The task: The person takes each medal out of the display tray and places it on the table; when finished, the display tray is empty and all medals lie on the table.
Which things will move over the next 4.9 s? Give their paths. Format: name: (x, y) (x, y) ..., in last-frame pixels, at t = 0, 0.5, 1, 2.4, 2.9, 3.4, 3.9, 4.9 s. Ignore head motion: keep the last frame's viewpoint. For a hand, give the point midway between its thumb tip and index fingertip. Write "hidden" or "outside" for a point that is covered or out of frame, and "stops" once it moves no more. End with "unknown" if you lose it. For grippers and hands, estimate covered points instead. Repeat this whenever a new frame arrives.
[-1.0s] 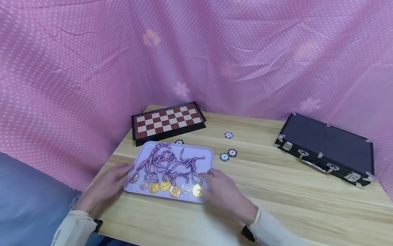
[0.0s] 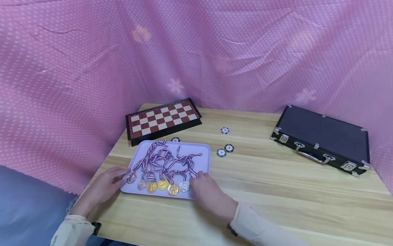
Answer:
gold medal with striped ribbon: (204, 171) (218, 148) (314, 149) (329, 208) (325, 207) stops
silver medal with striped ribbon: (184, 186) (184, 186) (184, 186) (184, 186) (184, 186) (181, 185) (213, 171) (292, 136)
right hand: (192, 187) (213, 150) (304, 148) (318, 200) (220, 171) (179, 183) (180, 181) (282, 136)

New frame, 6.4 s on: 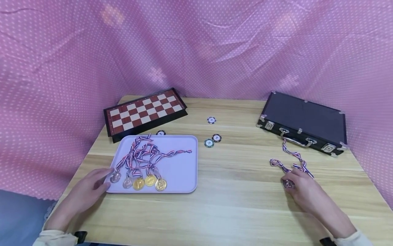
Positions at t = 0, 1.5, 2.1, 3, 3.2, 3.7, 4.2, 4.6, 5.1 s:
bronze medal with striped ribbon: (161, 184) (158, 184) (161, 177) (268, 118) (273, 143) (270, 179) stops
right hand: (279, 185) (155, 182) (157, 176) (260, 120) (265, 144) (263, 177) (262, 178) (225, 165) (156, 175)

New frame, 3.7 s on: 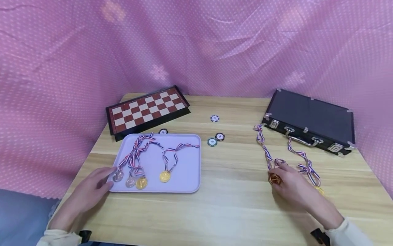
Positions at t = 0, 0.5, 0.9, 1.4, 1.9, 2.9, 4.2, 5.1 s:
gold medal with striped ribbon: (165, 176) (165, 176) (165, 176) (165, 176) (155, 174) (204, 110) (256, 174) (257, 176)
right hand: (267, 177) (267, 178) (230, 166) (160, 174) (159, 173) (202, 117) (253, 176) (230, 150)

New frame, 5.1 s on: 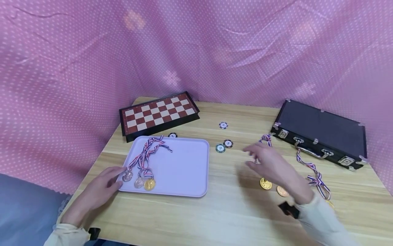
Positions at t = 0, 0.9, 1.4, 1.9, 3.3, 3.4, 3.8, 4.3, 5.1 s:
gold medal with striped ribbon: (149, 184) (148, 184) (155, 177) (164, 170) (253, 175) stops
right hand: (240, 157) (146, 182) (147, 178) (159, 172) (247, 176) (247, 178) (247, 178) (230, 163) (142, 178)

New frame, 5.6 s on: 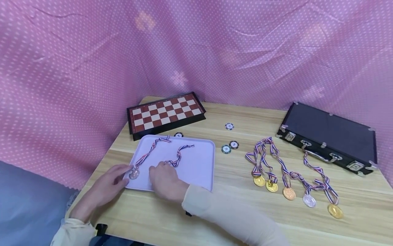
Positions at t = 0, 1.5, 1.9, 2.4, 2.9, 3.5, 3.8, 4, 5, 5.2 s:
silver medal with striped ribbon: hidden (223, 115) (242, 154) (243, 173) stops
silver medal with striped ribbon: (134, 174) (134, 174) (134, 174) (134, 174) (134, 174) (134, 174) (134, 174) (133, 173) (139, 173) (144, 172)
right hand: (154, 177) (214, 122) (235, 154) (239, 175) (237, 175) (197, 161) (142, 168) (130, 172) (135, 174) (138, 176)

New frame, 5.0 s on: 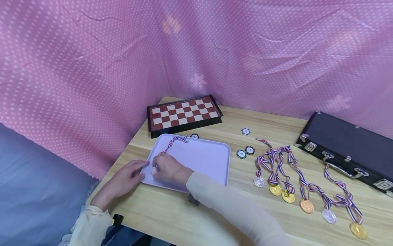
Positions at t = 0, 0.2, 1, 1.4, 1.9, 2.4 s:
silver medal with striped ribbon: (155, 169) (160, 169) (185, 156) (230, 111) (242, 154) (242, 170)
right hand: (152, 170) (155, 172) (181, 159) (223, 116) (235, 155) (237, 171)

